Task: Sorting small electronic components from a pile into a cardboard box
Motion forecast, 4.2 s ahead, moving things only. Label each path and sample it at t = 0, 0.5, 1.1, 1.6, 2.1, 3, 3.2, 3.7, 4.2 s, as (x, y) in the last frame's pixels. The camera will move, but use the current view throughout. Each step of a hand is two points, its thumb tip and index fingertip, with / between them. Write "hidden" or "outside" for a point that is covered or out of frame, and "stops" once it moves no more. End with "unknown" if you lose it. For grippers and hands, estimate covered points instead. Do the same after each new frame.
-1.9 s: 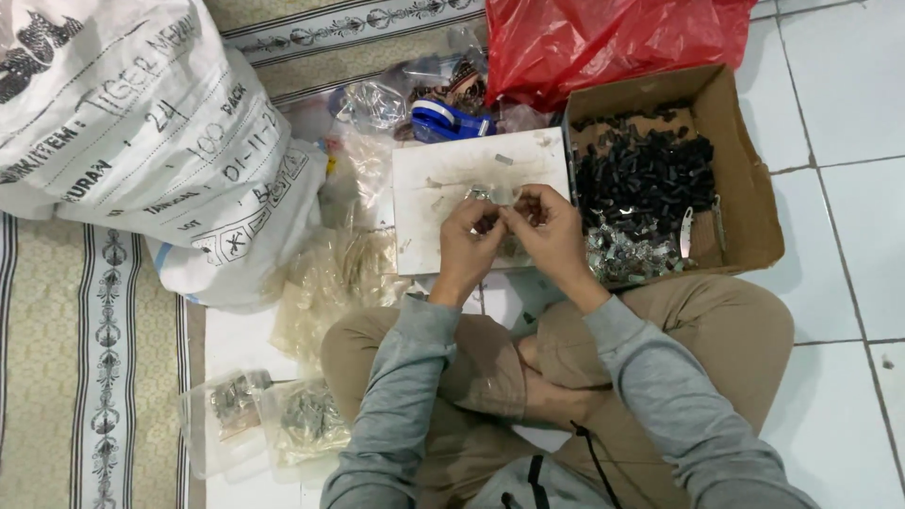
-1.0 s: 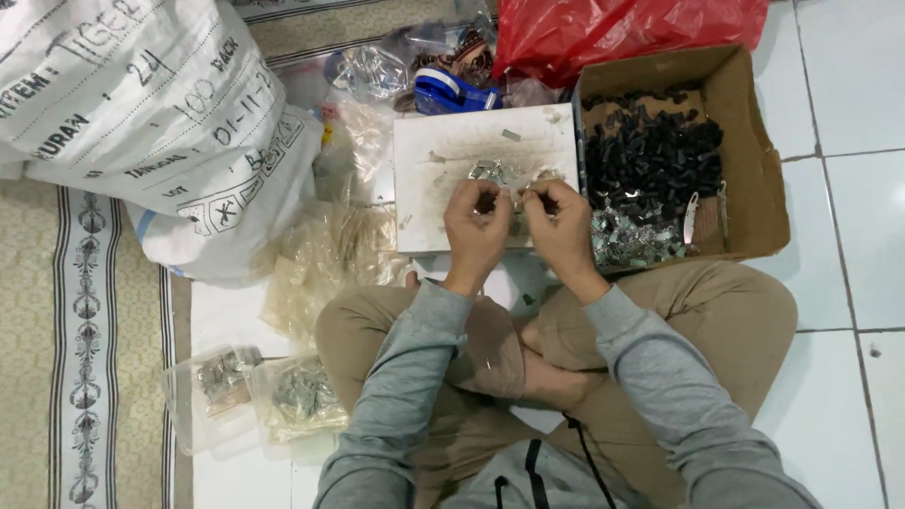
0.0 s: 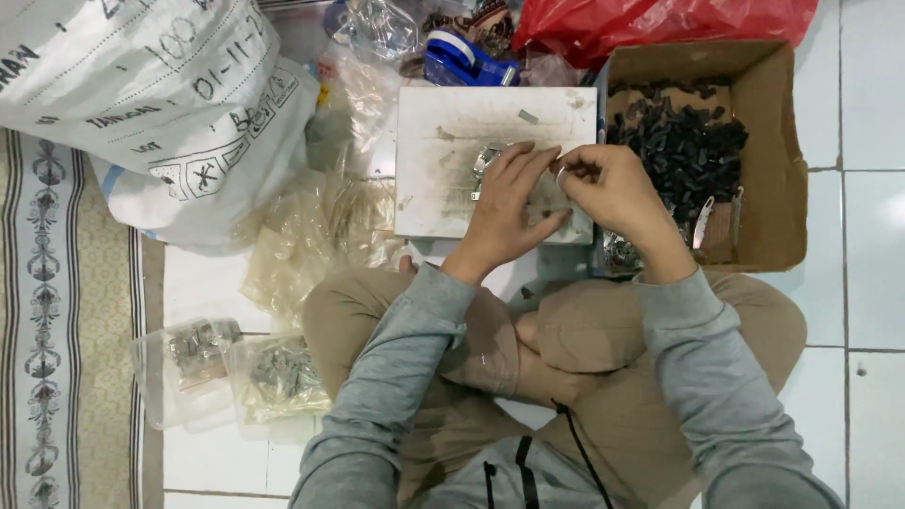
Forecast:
small clear zip bag: (556, 175) (549, 173) (463, 150) (464, 159) (473, 160) (489, 158) stops
small silver metal clip: hidden hidden hidden (500, 162) (511, 163) (497, 134) (498, 134) (494, 140) (500, 141)
left hand: (562, 215)/(560, 152) (561, 203)/(547, 157) (484, 165)/(464, 120) (484, 176)/(464, 134) (485, 177)/(473, 132) (498, 178)/(486, 136) stops
right hand: (566, 182)/(555, 172) (558, 169)/(567, 157) (530, 186)/(542, 153) (516, 191)/(493, 169) (513, 174)/(504, 162) (492, 140)/(495, 125) (497, 139)/(504, 123) (497, 144)/(498, 129) (497, 149)/(494, 121)

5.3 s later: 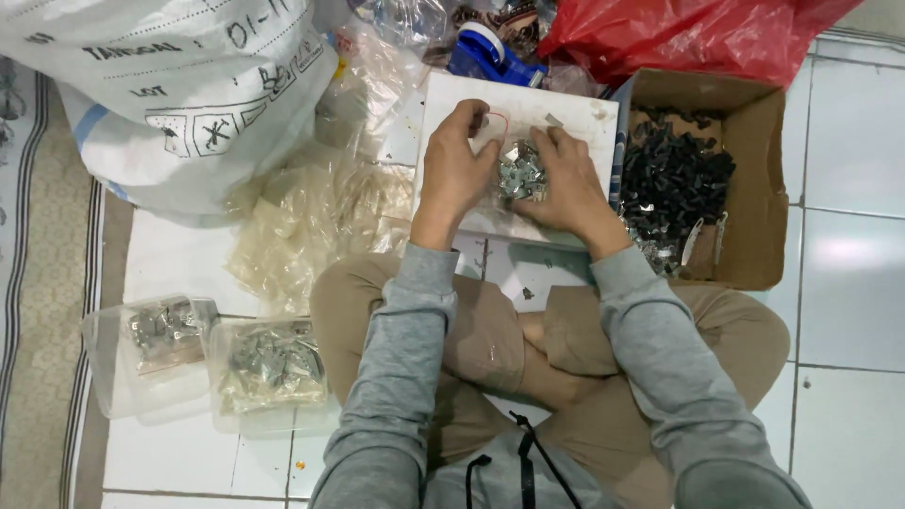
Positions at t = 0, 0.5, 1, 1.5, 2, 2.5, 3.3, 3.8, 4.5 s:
small clear zip bag: (489, 130) (502, 143) (507, 147) (507, 148) (504, 141) (481, 125) (502, 143) (506, 144) (512, 149)
small silver metal clip: hidden (529, 157) (532, 156) (552, 110) (520, 129) hidden hidden hidden hidden
small silver metal clip: hidden hidden hidden hidden hidden hidden (524, 161) (538, 151) (517, 132)
left hand: (498, 143)/(487, 108) (504, 155)/(498, 124) (508, 162)/(503, 130) (510, 165)/(506, 131) (511, 157)/(505, 125) (486, 140)/(473, 105) (504, 157)/(499, 125) (506, 161)/(502, 127) (512, 167)/(511, 133)
right hand: (511, 209)/(533, 132) (524, 178)/(520, 147) (528, 164)/(524, 151) (546, 121)/(553, 110) (519, 129)/(524, 118) (478, 178)/(485, 152) (530, 181)/(520, 156) (537, 160)/(536, 140) (524, 145)/(516, 123)

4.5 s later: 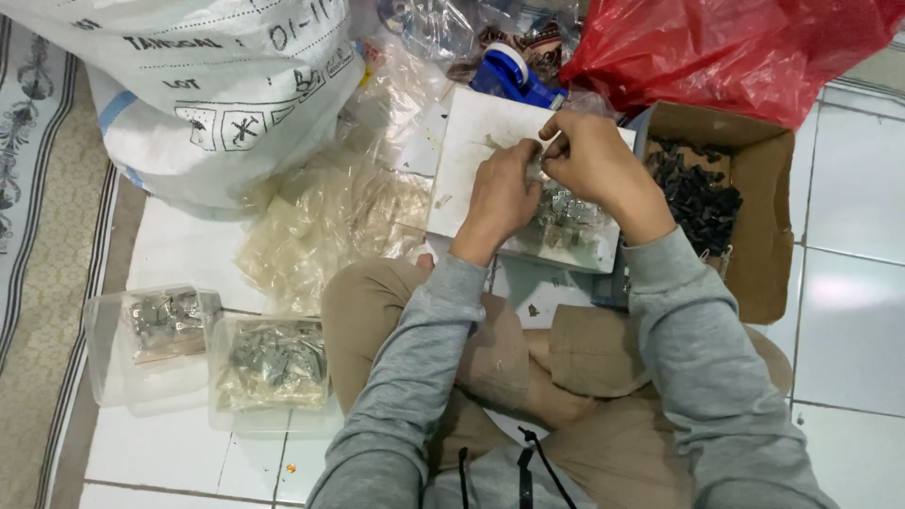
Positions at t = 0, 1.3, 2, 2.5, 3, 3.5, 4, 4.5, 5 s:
small clear zip bag: (536, 168) (528, 156) (531, 165) (533, 167) (534, 166) (522, 153) (525, 155) (529, 159) (531, 160)
small silver metal clip: hidden hidden (548, 186) (548, 151) (552, 152) hidden hidden hidden hidden
small silver metal clip: hidden hidden hidden hidden hidden hidden hidden (544, 187) (566, 163)
left hand: (535, 186)/(536, 153) (528, 172)/(526, 139) (525, 181)/(527, 149) (529, 182)/(530, 151) (530, 181)/(530, 150) (523, 169)/(519, 138) (523, 172)/(523, 140) (525, 175)/(525, 145) (526, 178)/(526, 149)
right hand: (548, 166)/(542, 144) (552, 210)/(542, 170) (549, 197)/(550, 184) (551, 156)/(555, 147) (557, 152)/(552, 140) (511, 214)/(520, 169) (536, 211)/(532, 179) (539, 199)/(534, 180) (566, 172)/(567, 151)

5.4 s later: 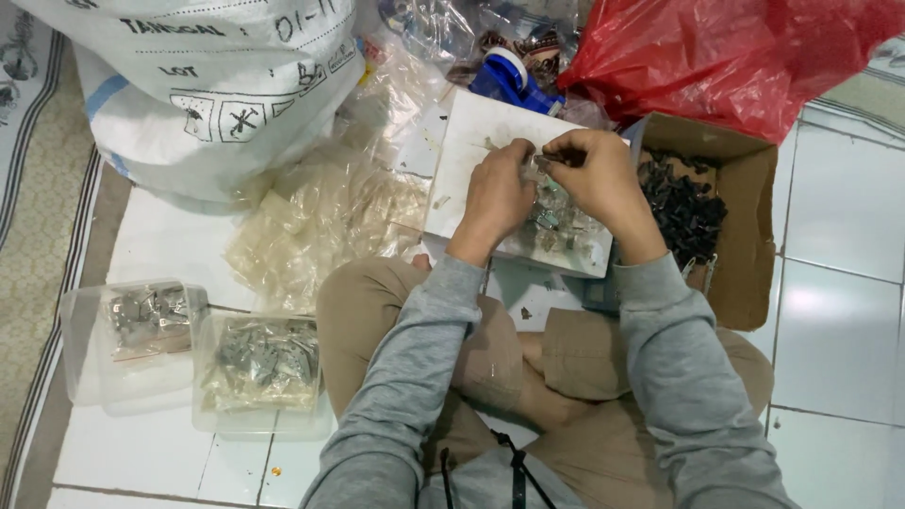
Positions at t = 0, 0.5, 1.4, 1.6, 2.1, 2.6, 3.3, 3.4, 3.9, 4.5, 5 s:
small clear zip bag: (533, 168) (532, 165) (521, 156) (525, 158) (527, 162) (529, 163) (521, 156) (519, 155) (533, 163) stops
small silver metal clip: hidden hidden hidden (537, 193) (545, 190) (560, 150) hidden hidden hidden hidden hidden
small silver metal clip: hidden hidden hidden hidden hidden hidden hidden hidden hidden (547, 197) (563, 184)
left hand: (528, 185)/(530, 154) (531, 181)/(530, 154) (522, 169)/(519, 142) (524, 171)/(523, 144) (523, 177)/(523, 148) (529, 181)/(528, 150) (520, 167)/(516, 143) (518, 166)/(515, 143) (527, 175)/(531, 150) stops
right hand: (547, 168)/(544, 148) (553, 148)/(547, 135) (519, 213)/(549, 174) (533, 200)/(537, 182) (539, 195)/(540, 184) (558, 156)/(568, 145) (561, 170)/(562, 155) (540, 189)/(546, 166) (555, 195)/(550, 175) (540, 208)/(542, 187) (557, 189)/(560, 174)

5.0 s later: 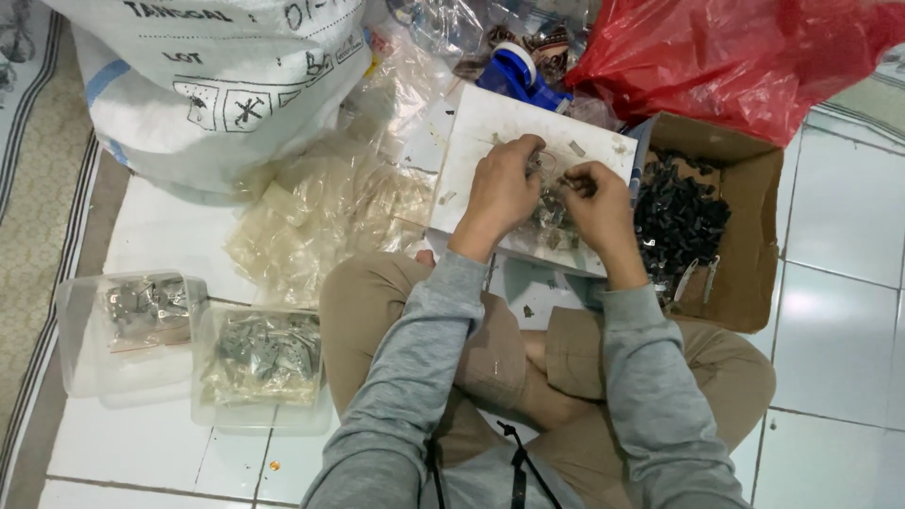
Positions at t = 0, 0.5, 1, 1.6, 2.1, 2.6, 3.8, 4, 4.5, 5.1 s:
small silver metal clip: (568, 182) (549, 154) hidden hidden hidden hidden hidden hidden hidden hidden
small silver metal clip: hidden hidden hidden (554, 197) (553, 196) (574, 187) hidden hidden hidden hidden
small silver metal clip: hidden hidden hidden hidden hidden hidden hidden (574, 172) (558, 151) hidden
right hand: (562, 188)/(566, 173) (554, 158)/(552, 124) (567, 226)/(573, 198) (546, 207)/(557, 184) (549, 204)/(553, 197) (571, 191)/(573, 185) (536, 204)/(540, 193) (576, 180)/(581, 170) (564, 150)/(555, 136) (559, 171)/(555, 164)

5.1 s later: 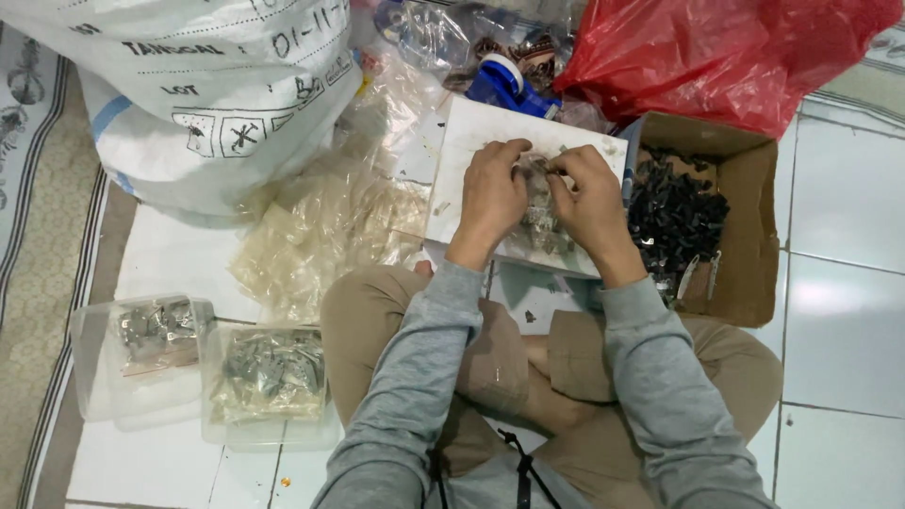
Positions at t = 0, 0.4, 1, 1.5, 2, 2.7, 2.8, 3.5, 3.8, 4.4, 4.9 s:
small clear zip bag: (533, 167) (543, 178) (530, 187) (525, 195) (517, 197) (519, 194) (528, 200) (421, 244) (230, 307) (128, 383) (128, 383)
left hand: (515, 175)/(528, 148) (528, 175)/(538, 163) (509, 187)/(503, 186) (500, 188)/(497, 190) (499, 192)/(497, 186) (494, 189)/(490, 183) (498, 194)/(494, 187) (383, 271)/(383, 269) (195, 352)/(191, 353) (197, 365)/(169, 355) (381, 366)/(327, 342)
right hand: (550, 175)/(545, 169) (559, 189)/(556, 182) (548, 208)/(568, 167) (518, 226)/(547, 183) (508, 243)/(522, 199) (515, 237)/(546, 192) (541, 229)/(569, 192) (438, 252)/(441, 229) (230, 311)/(226, 292) (393, 281)/(388, 267) (473, 343)/(467, 340)

